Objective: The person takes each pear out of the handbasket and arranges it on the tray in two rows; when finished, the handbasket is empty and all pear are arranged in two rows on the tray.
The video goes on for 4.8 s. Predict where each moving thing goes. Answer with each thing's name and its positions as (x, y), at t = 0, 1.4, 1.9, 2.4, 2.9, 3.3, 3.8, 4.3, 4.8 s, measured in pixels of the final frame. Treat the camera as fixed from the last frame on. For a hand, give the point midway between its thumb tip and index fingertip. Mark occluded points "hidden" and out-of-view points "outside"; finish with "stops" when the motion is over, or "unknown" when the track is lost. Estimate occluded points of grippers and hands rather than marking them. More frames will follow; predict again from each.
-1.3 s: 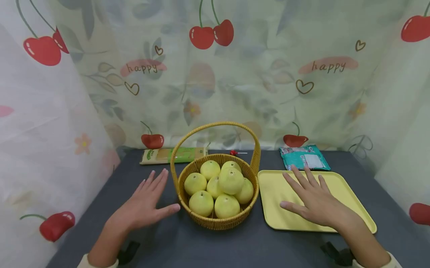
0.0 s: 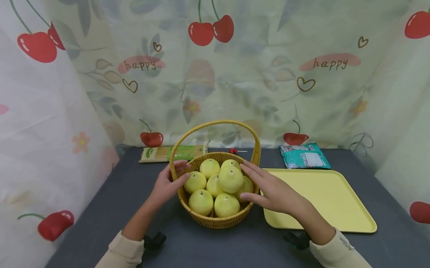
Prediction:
yellow-green pear: (230, 179) (230, 179) (236, 181) (255, 172) (268, 170) (278, 164) (274, 162) (269, 168) (269, 170)
left hand: (189, 166) (184, 171) (185, 171) (178, 168) (174, 169) stops
right hand: (240, 179) (226, 176) (233, 177) (250, 170) (263, 168) (273, 161) (269, 157) (265, 165) (264, 166)

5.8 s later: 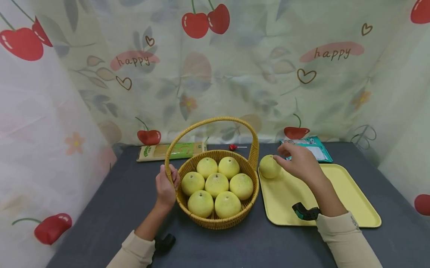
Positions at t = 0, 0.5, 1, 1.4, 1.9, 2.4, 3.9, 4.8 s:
yellow-green pear: (241, 187) (241, 187) (240, 186) (240, 187) (240, 187) (240, 183) (227, 178) (235, 176)
right hand: (273, 155) (254, 171) (238, 182) (237, 182) (236, 184) (236, 177) (224, 172) (232, 170)

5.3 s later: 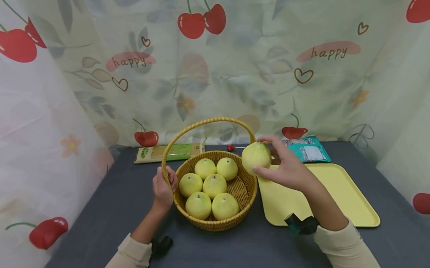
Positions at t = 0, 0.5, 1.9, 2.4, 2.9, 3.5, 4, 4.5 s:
yellow-green pear: (256, 159) (275, 146) (293, 152) (292, 161) (290, 166) stops
right hand: (254, 154) (275, 140) (288, 146) (286, 154) (286, 160) (282, 161) stops

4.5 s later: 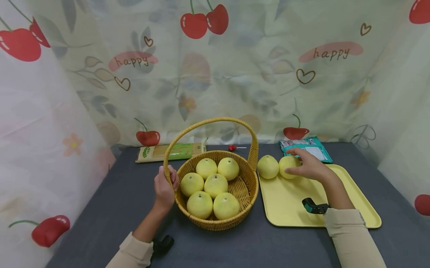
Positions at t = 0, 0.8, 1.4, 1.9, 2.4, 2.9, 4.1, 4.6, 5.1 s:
yellow-green pear: (226, 206) (226, 206) (226, 206) (225, 206) (225, 206) (224, 204) (227, 200) (237, 195) (252, 187)
right hand: (282, 160) (266, 165) (227, 194) (220, 202) (222, 198) (222, 195) (227, 192) (237, 186) (253, 179)

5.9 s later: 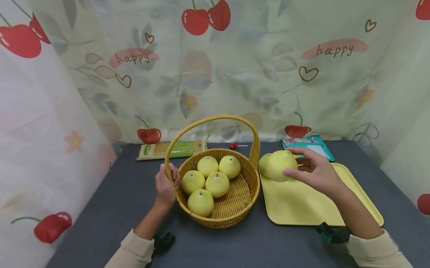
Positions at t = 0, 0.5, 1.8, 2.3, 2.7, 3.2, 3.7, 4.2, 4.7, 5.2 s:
yellow-green pear: (282, 166) (299, 157) (316, 158) (315, 163) stops
right hand: (284, 160) (300, 150) (316, 150) (313, 154) (311, 156) (311, 156) (308, 151) (269, 165) (238, 176) (220, 182)

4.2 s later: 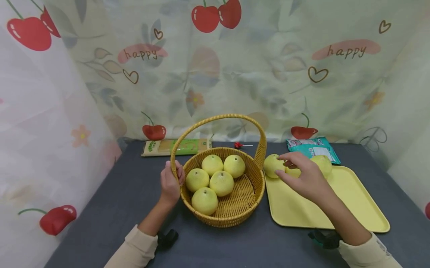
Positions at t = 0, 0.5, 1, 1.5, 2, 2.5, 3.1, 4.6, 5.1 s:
yellow-green pear: (222, 183) (222, 183) (222, 183) (222, 183) (221, 181) (221, 181) (229, 180) (274, 167) (305, 151)
right hand: (275, 165) (242, 176) (224, 181) (220, 179) (220, 178) (220, 177) (229, 175) (274, 165) (305, 150)

